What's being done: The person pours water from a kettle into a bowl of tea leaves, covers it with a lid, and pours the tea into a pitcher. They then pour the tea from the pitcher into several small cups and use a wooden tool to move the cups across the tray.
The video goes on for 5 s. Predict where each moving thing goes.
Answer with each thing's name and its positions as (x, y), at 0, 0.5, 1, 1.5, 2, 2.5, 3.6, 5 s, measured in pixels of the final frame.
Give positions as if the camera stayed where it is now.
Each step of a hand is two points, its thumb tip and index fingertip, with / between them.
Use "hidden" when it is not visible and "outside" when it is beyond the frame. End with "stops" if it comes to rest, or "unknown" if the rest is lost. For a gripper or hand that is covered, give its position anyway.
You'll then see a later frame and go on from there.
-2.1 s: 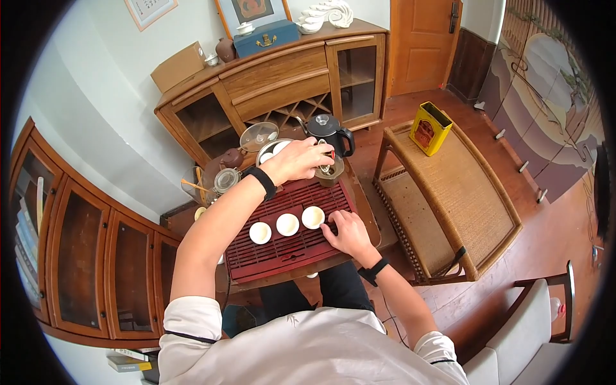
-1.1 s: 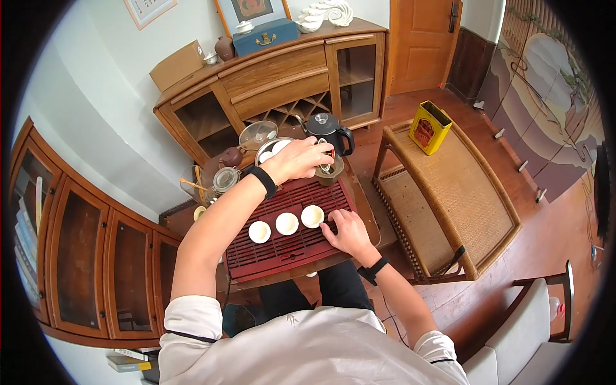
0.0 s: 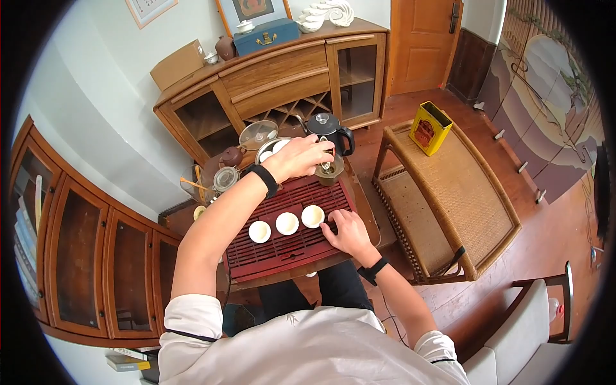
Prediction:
glass tea bowl with red-knobbed lid: (321, 153) (320, 153) (320, 153) (319, 154) (317, 157) (313, 157) (308, 149) (308, 148)
left hand: (312, 164)/(327, 160) (312, 163)/(326, 160) (312, 162)/(327, 160) (311, 166)/(327, 159) (314, 168)/(326, 154) (314, 170)/(323, 154) (315, 167)/(300, 124) (320, 167)/(301, 120)
right hand: (323, 224)/(332, 221) (322, 224)/(333, 221) (322, 224)/(333, 221) (338, 192)/(344, 191) (330, 140)/(334, 139) (322, 142)/(324, 140) (312, 141)/(312, 134) (317, 143)/(310, 134)

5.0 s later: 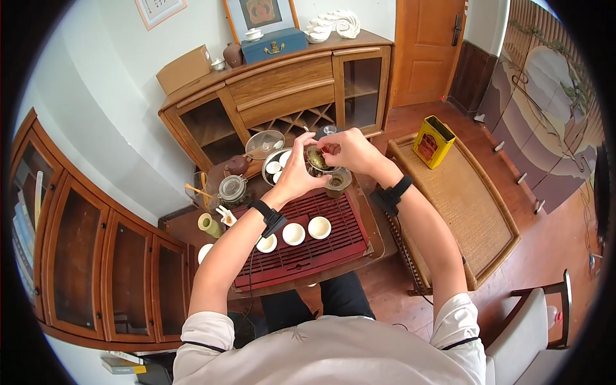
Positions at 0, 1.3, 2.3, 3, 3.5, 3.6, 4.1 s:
left hand: (329, 179)/(312, 132) (327, 180)/(319, 132) (323, 180)/(329, 137) stops
right hand: (327, 155)/(321, 146) (333, 159)/(328, 148) (338, 165)/(336, 155) stops

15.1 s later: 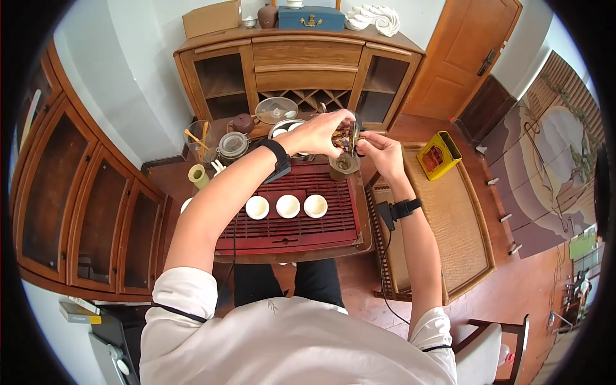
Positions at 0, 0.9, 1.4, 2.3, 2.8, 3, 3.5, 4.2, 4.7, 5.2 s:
glass tea bowl with red-knobbed lid: (347, 138) (345, 136) (346, 137) (336, 138) (322, 138) (323, 137) (322, 139) (309, 140) (279, 168) (251, 223)
left hand: (341, 152)/(352, 120) (339, 152)/(350, 118) (339, 153)/(350, 118) (330, 155)/(341, 121) (322, 159)/(328, 119) (323, 158)/(327, 118) (323, 159)/(326, 118) (314, 159)/(303, 114) (292, 187)/(273, 136) (269, 235)/(246, 202)
right hand: (360, 141)/(359, 134) (359, 139)/(358, 132) (359, 139)/(358, 131) (350, 141)/(350, 133) (337, 140)/(338, 131) (337, 140)/(338, 131) (337, 141)/(339, 131) (317, 136)/(315, 128) (282, 170)/(281, 157) (270, 217)/(265, 196)

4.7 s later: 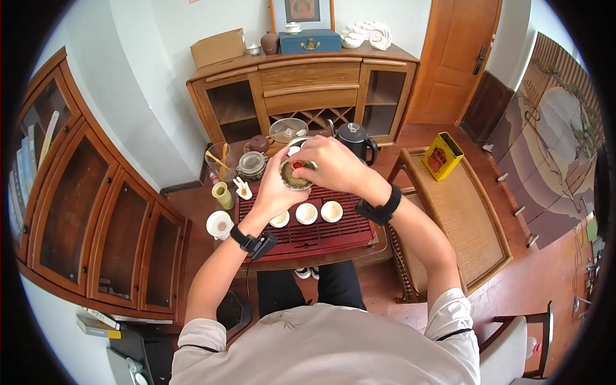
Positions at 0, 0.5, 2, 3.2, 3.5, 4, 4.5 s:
glass tea bowl with red-knobbed lid: (296, 174) (274, 226) (259, 236) stops
small white teacup: (331, 211) hidden (320, 189) hidden hidden (321, 189) (321, 189)
small white teacup: (306, 214) (306, 214) (306, 214) (296, 197) (297, 196) hidden hidden
small white teacup: (279, 218) (279, 218) (279, 218) (279, 218) (279, 218) (279, 217) (273, 206)
left hand: (309, 191)/(289, 149) (291, 237)/(269, 208) (273, 243)/(251, 222) unknown
right hand: (299, 174)/(298, 164) (291, 216)/(286, 198) (319, 200)/(323, 179) (300, 210)/(293, 182) (300, 210)/(296, 181) (286, 229)/(271, 198) (277, 216)/(266, 193)

